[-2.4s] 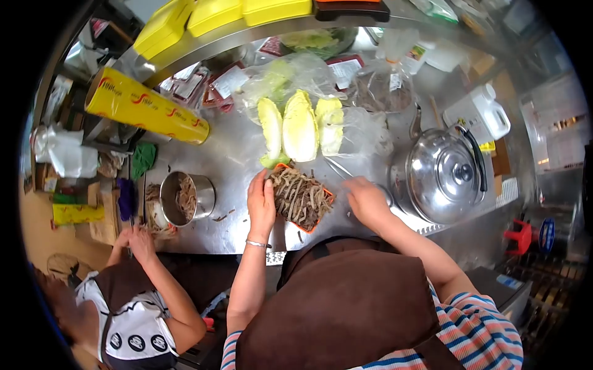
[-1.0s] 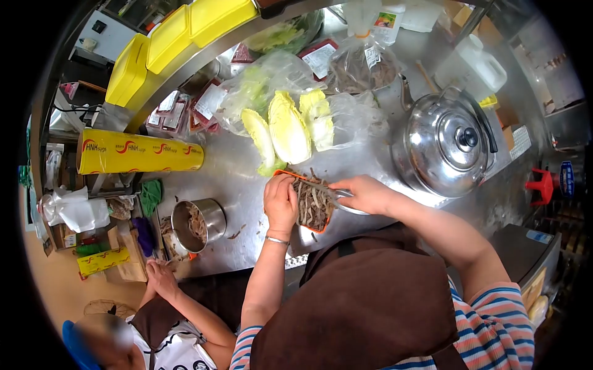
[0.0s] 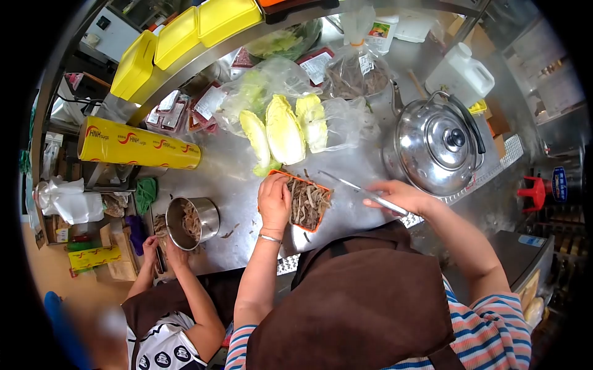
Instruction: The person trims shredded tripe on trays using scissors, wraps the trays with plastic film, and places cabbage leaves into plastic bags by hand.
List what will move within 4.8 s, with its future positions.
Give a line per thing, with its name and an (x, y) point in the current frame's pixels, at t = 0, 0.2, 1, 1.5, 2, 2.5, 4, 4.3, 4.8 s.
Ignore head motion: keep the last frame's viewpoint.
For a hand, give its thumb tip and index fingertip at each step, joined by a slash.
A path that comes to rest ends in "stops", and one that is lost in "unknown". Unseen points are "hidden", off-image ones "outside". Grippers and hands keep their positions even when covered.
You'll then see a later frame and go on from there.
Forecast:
metal scissors: (363, 191) (354, 196) (358, 197) (352, 197) (343, 203) (369, 180) (378, 167) stops
left hand: (286, 185)/(286, 179) (284, 184)/(287, 179) (286, 185)/(287, 180) (297, 184)/(298, 175) (308, 196)/(310, 190) (328, 220)/(330, 205) (266, 229)/(260, 217) (250, 227)/(244, 217) (252, 202)/(250, 193)
right hand: (364, 205)/(368, 193) (354, 203)/(360, 210) (361, 211)/(366, 204) (350, 207)/(356, 204) (350, 216)/(351, 210) (379, 196)/(376, 178) (399, 181)/(400, 179) (368, 204)/(363, 187) (350, 200)/(349, 189)

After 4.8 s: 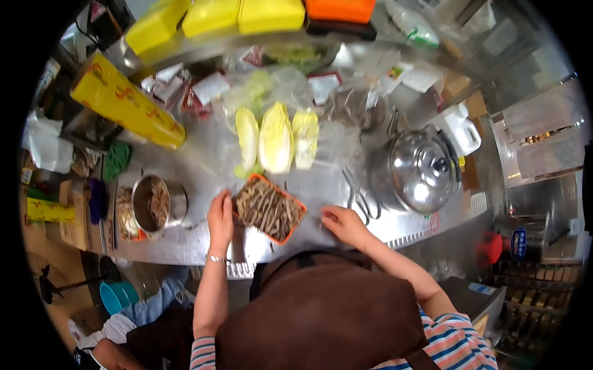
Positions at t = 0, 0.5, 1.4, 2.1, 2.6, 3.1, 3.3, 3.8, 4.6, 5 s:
orange tray of shredded tripe: (269, 208) (276, 209) (283, 207) stops
left hand: (227, 200)/(227, 191) (236, 212)/(239, 209) (239, 224)/(242, 214) (305, 190)/(308, 185) (305, 190)/(307, 186) (309, 186)/(301, 187) (302, 171)/(301, 169) (344, 128)/(342, 124) (305, 240)/(305, 229) (102, 122)/(90, 107)
right hand: (325, 220)/(325, 210) (311, 218)/(306, 205) (321, 188)/(317, 178) (314, 196)/(312, 190) (312, 204)/(313, 202) (313, 198)/(310, 195) (344, 190)/(341, 186) (387, 223)/(386, 217) (356, 225)/(354, 224) (340, 217)/(336, 211)

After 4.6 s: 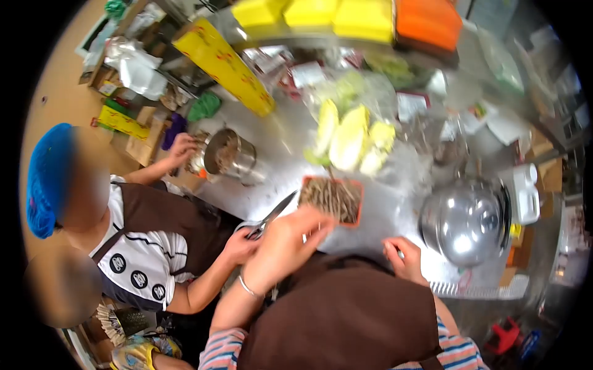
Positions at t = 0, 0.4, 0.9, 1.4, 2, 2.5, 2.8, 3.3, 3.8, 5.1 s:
yellow roll of plastic film: (225, 68) (225, 68) (223, 72) (230, 104) (346, 247) (331, 240) (322, 232) (325, 223) (345, 234) (322, 232)
left hand: (326, 229)/(331, 220) (196, 74)/(188, 60) (210, 41)/(192, 52) (122, 109)/(136, 103) (264, 227)/(275, 233) (259, 233)/(258, 224) (259, 234)/(260, 219) (253, 215)/(258, 200) (309, 234)/(324, 216) (247, 200)/(242, 204)
right hand: (387, 244)/(386, 243) (374, 229)/(373, 223) (375, 238)/(375, 231) (396, 251)/(399, 239) (412, 260)/(413, 250) (403, 250)/(400, 246) (372, 245)/(384, 230) (368, 225)/(372, 226) (349, 246)/(358, 241) (380, 259)/(386, 247)

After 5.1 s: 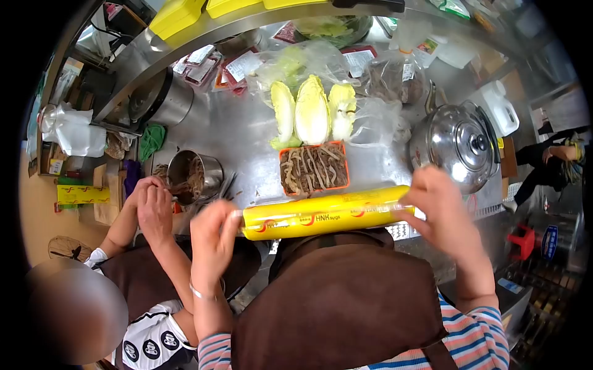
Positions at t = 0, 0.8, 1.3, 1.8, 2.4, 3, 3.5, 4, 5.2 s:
orange tray of shredded tripe: (314, 168) (314, 168) (314, 168) (314, 168) (314, 168) (314, 168) (314, 168) (319, 183) (320, 186)
left hand: (239, 216)/(236, 223) (285, 154)/(278, 160) (286, 152)/(279, 161) (284, 153)/(277, 162) (285, 153)/(278, 162) (287, 155)/(278, 163) (285, 154)/(278, 162) (285, 155)/(278, 163) (283, 169)/(287, 163)
right hand: (403, 217)/(405, 203) (349, 141)/(351, 144) (346, 139)/(348, 147) (336, 175)/(335, 168) (357, 169)/(355, 162) (349, 149)/(351, 153) (341, 161)/(340, 158) (336, 174)/(334, 164) (348, 157)/(344, 157)

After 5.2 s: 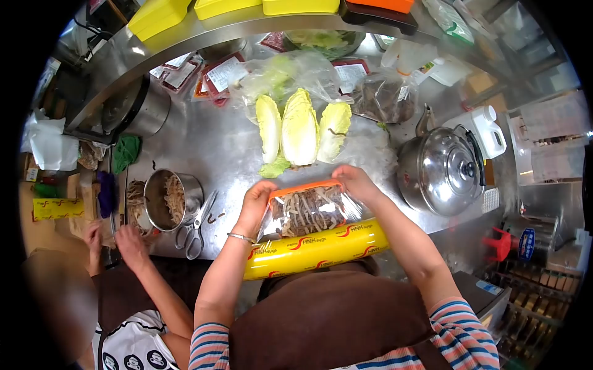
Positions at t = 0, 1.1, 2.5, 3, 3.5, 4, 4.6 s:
orange tray of shredded tripe: (308, 209) (313, 219) (330, 208) (331, 215) (332, 217) (333, 213) (334, 211)
left hand: (268, 190)/(273, 185) (268, 184)/(291, 192) (293, 237)/(297, 234) (285, 223)/(285, 219) (297, 215)/(292, 210) (292, 228)/(291, 216) (270, 211)/(289, 203)
right hand: (335, 179)/(332, 179) (343, 181)/(327, 190) (375, 172)/(355, 174) (373, 177)/(354, 181) (372, 181)/(355, 184) (374, 177)/(358, 179) (376, 176)/(361, 176)

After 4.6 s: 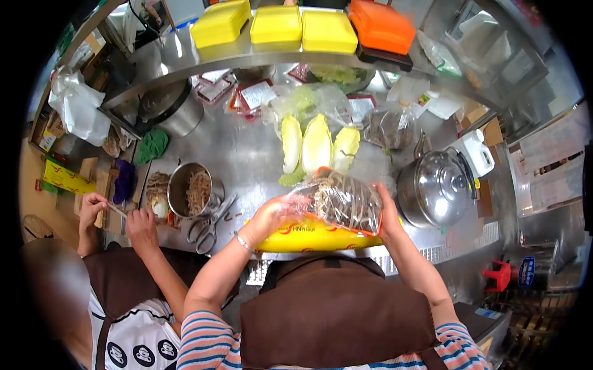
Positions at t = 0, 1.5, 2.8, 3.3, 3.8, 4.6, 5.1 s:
orange tray of shredded tripe: (345, 202) (344, 252) (339, 260) (343, 261) (337, 265) (348, 262) (363, 233)
left hand: (291, 201)/(306, 198) (350, 225)/(354, 225) (333, 237)/(343, 228) (334, 237)/(343, 228) (330, 241)/(342, 230) (346, 237)/(356, 229) (349, 242)/(355, 232)
right hand: (379, 184)/(366, 185) (385, 211)/(363, 221) (402, 219)/(390, 215) (407, 210)/(399, 219) (342, 219)/(334, 234) (352, 222)/(344, 223) unknown

